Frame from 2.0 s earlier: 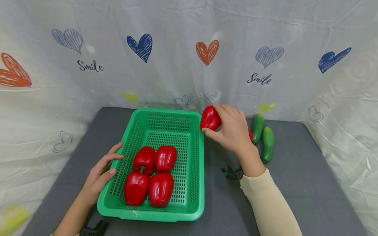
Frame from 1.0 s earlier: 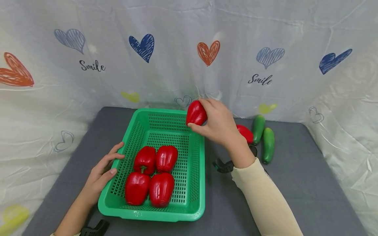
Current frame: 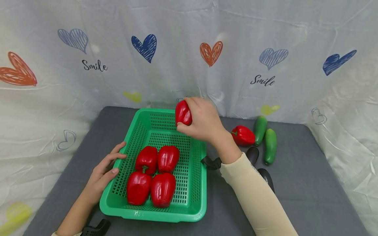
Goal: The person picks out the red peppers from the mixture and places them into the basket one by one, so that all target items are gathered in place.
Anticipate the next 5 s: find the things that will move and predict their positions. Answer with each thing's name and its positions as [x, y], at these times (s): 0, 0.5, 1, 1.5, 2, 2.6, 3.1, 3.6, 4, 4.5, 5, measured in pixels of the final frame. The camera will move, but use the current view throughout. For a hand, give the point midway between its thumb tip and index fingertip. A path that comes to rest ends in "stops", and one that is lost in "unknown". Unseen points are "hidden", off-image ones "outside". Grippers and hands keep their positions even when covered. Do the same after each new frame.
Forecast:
red bell pepper: [184, 114] [176, 116] [167, 119] [162, 123] [157, 128] [155, 130] [154, 134] stops
right hand: [180, 112] [173, 114] [163, 117] [157, 122] [153, 127] [151, 130] [149, 133] [150, 132] stops

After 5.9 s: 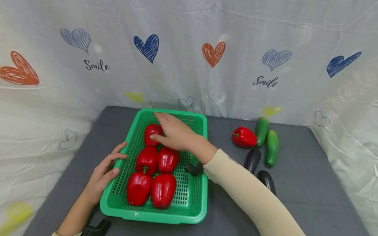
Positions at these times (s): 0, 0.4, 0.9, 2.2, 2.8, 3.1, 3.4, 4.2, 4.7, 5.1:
right hand: [152, 126] [151, 125] [155, 123] [187, 117] [208, 121] [217, 122] [227, 123] [241, 133] stops

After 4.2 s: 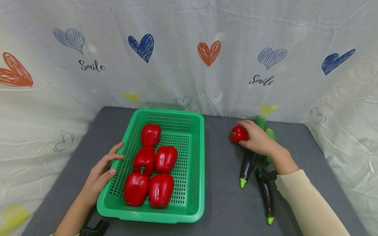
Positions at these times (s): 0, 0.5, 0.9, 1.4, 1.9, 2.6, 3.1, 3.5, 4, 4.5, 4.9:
red bell pepper: [241, 135] [241, 135] [241, 135] [241, 134] [240, 135] [238, 136] [234, 133] [231, 130] [227, 126] [220, 123] [211, 121]
right hand: [238, 131] [237, 132] [237, 132] [236, 133] [236, 132] [235, 131] [233, 127] [230, 124] [226, 120] [219, 116] [210, 114]

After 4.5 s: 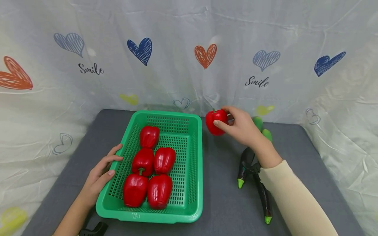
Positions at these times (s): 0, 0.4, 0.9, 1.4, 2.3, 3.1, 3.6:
red bell pepper: [217, 123] [208, 121] [197, 120] [186, 122] [171, 128] [168, 135] [168, 137]
right hand: [216, 117] [208, 115] [196, 114] [185, 116] [170, 119] [168, 130] [168, 134]

